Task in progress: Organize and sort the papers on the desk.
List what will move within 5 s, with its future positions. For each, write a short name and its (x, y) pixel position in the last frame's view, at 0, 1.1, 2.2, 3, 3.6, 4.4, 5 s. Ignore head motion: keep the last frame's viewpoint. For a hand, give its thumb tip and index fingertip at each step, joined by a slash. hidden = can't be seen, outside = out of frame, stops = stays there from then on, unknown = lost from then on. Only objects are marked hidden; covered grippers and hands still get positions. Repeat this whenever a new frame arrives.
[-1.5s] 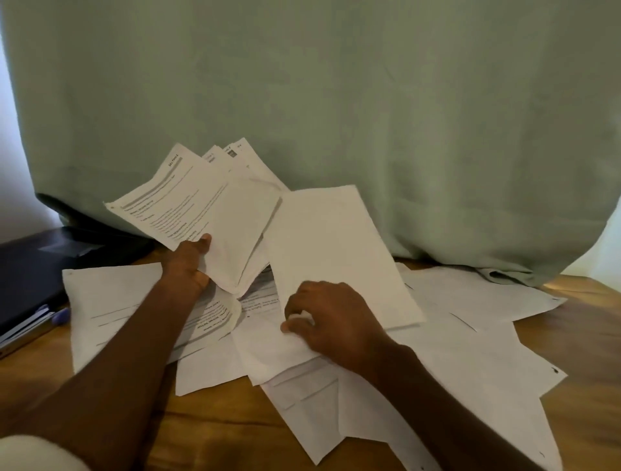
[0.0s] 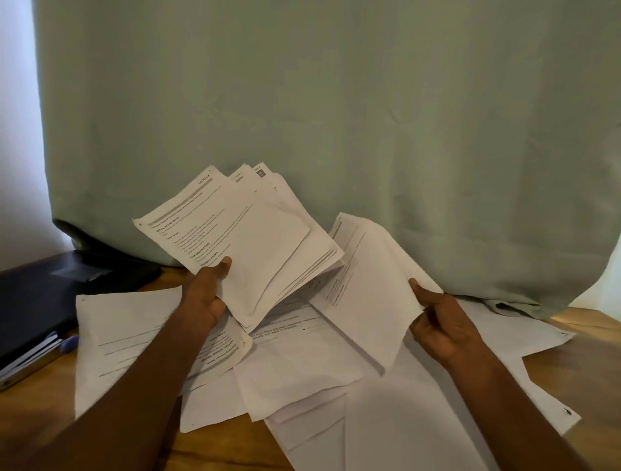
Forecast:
stack of printed papers: (238, 243) (244, 235) (230, 256) (231, 249) (239, 246) (215, 241) (235, 246)
printed sheet with gray header: hidden (341, 341) (341, 341) (325, 348) (329, 335) (321, 360) (344, 347)
left hand: (230, 262)/(222, 253) (234, 253)/(229, 254) (221, 281)/(211, 267) (222, 270)/(218, 259) (232, 267)/(228, 257) (210, 264)/(201, 253) (226, 268)/(221, 257)
right hand: (407, 286)/(402, 278) (288, 333)/(296, 324) (331, 339)/(329, 334) (300, 341)/(325, 323) (367, 288)/(376, 287) (275, 366)/(282, 359) (353, 333)/(393, 325)

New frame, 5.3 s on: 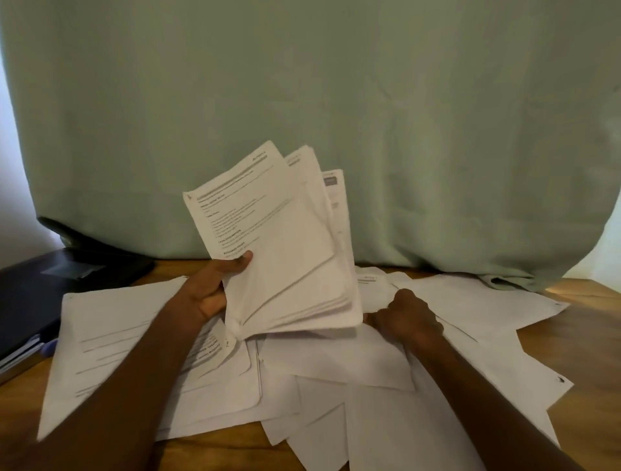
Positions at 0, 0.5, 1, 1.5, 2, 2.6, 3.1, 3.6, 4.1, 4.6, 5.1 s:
stack of printed papers: (274, 238) (272, 249) (290, 259) (247, 237) (248, 236) (278, 240) (308, 243) (325, 228) (337, 246) (376, 216) (378, 225)
printed sheet with gray header: (340, 335) (344, 310) (368, 278) hidden hidden hidden hidden hidden hidden hidden hidden
sparsely printed white sheet: hidden (377, 357) (377, 357) (343, 330) (344, 333) (384, 269) (402, 266) hidden hidden hidden hidden
left hand: (251, 257)/(252, 241) (256, 262)/(256, 238) (258, 265)/(257, 241) (232, 255)/(228, 247) (232, 258)/(228, 247) (254, 256)/(249, 234) (276, 257)/(269, 232) (305, 244)/(292, 216) (287, 227)/(284, 216) (308, 271)/(311, 250) (312, 271)/(312, 264)
right hand: (356, 314)/(390, 306) (374, 256)/(358, 261) (374, 257)/(364, 246) (379, 291)/(401, 302) (357, 319)/(391, 306) (404, 262)/(404, 247) (390, 245)/(389, 231) (380, 244)/(391, 219) (382, 281)/(378, 237) (405, 238)/(410, 223) (410, 243)/(415, 229)

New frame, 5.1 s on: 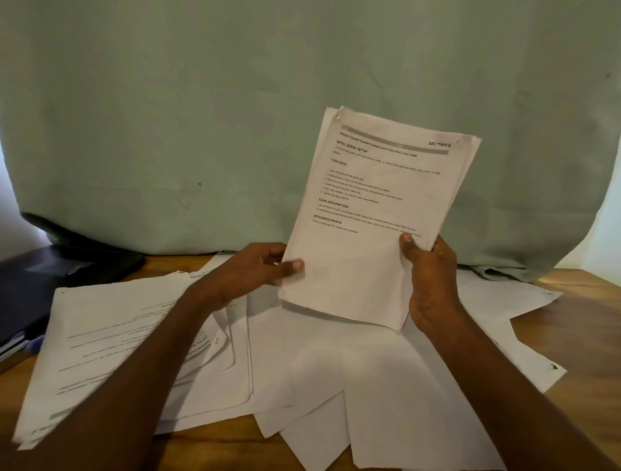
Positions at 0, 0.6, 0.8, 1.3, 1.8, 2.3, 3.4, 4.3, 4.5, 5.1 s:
stack of printed papers: (371, 216) (334, 227) (334, 227) (335, 230) (336, 228) (267, 208) (316, 230) (260, 204) (274, 196) (325, 213)
left hand: (305, 263)/(305, 256) (302, 239)/(296, 222) (300, 238)/(295, 221) (297, 221)/(296, 210) (309, 257)/(305, 242) (266, 243)/(262, 229) (286, 255)/(281, 234) (251, 238)/(248, 225) (261, 238)/(249, 220) (300, 255)/(293, 230)
right hand: (403, 234)/(409, 219) (372, 231)/(377, 221) (360, 239)/(368, 228) (362, 238)/(368, 226) (359, 247)/(363, 236) (379, 246)/(363, 259) (387, 231)/(387, 231) (394, 232)/(380, 243) (394, 224)/(371, 233) (369, 244)/(414, 219)

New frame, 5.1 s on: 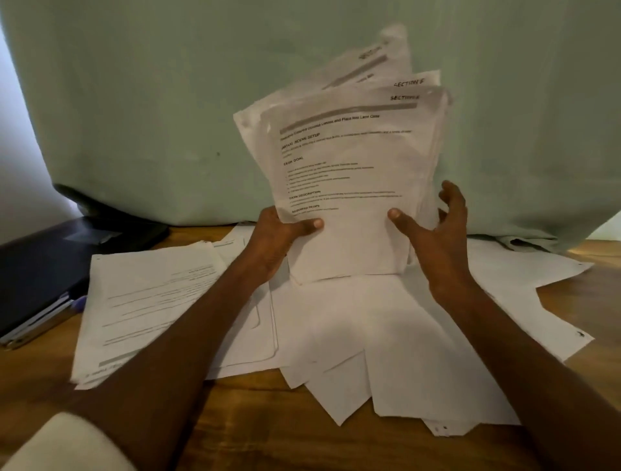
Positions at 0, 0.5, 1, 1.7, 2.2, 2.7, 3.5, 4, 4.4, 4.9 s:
stack of printed papers: (347, 180) (356, 191) (354, 195) (340, 196) (343, 198) (328, 198) (335, 203) (363, 215) (351, 201) (362, 200)
left hand: (322, 223)/(314, 198) (326, 213)/(319, 196) (333, 226)/(323, 203) (318, 226)/(309, 206) (309, 226)/(300, 209) (303, 225)/(291, 208) (309, 227)/(301, 207) (327, 225)/(325, 208) (314, 212)/(309, 192) (317, 201)/(314, 179)
right hand: (392, 211)/(440, 185) (394, 216)/(399, 197) (378, 226)/(391, 205) (419, 193)/(414, 207) (438, 191)/(438, 185) (422, 196)/(449, 168) (412, 206)/(416, 205) (414, 201)/(429, 173) (429, 211)/(420, 203) (413, 198)/(424, 180)

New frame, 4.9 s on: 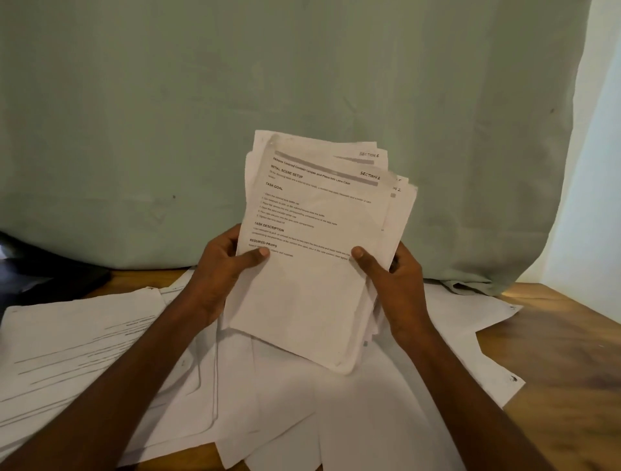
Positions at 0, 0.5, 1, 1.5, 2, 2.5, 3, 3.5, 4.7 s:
stack of printed papers: (312, 251) (309, 255) (314, 245) (280, 224) (324, 241) (296, 237) (250, 219) (247, 226) (262, 235)
sheet with two black bands: (456, 311) (456, 311) (456, 311) (456, 311) (456, 311) (442, 298) (395, 263) (384, 306) (472, 336)
left hand: (268, 250)/(266, 228) (281, 259)/(278, 235) (290, 276)/(286, 253) (275, 253)/(261, 240) (326, 271)/(309, 259) (299, 271)/(290, 256) (259, 253)/(253, 237) (253, 257)/(251, 244) (261, 266)/(252, 255)
right hand: (358, 250)/(368, 232) (341, 253)/(355, 232) (337, 272)/(345, 257) (414, 294)/(406, 292) (439, 339)/(444, 339) (451, 310)/(448, 313) (428, 218)/(422, 217) (469, 285)/(470, 276) (405, 308)/(424, 306)

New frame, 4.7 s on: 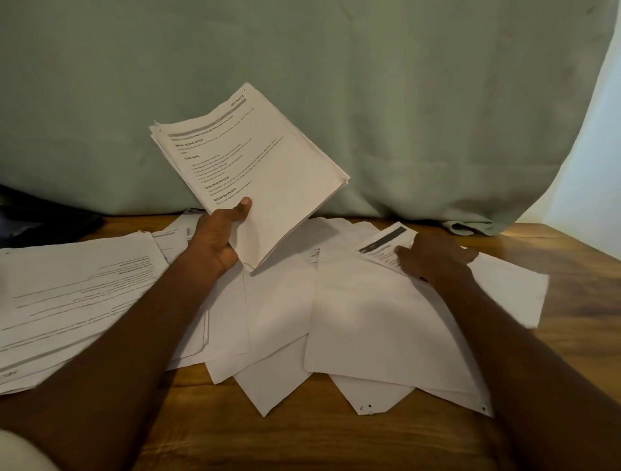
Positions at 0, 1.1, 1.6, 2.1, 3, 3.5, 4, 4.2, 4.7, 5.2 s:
stack of printed papers: (250, 173) (244, 167) (234, 162) (223, 158) (227, 160) (225, 158) (190, 153) (167, 154) (177, 163) (194, 162)
sheet with two black bands: (466, 272) (502, 281) stops
sheet with two black bands: (386, 316) (369, 272) (374, 277) (379, 282) (340, 318) (398, 256) (413, 257) stops
white sheet with faint print: (283, 296) (283, 296) (283, 296) (283, 296) (283, 296) (283, 296) (283, 296) (283, 296) (265, 280) (269, 282)
right hand: (400, 247)/(420, 245) (355, 194)/(356, 203) unknown

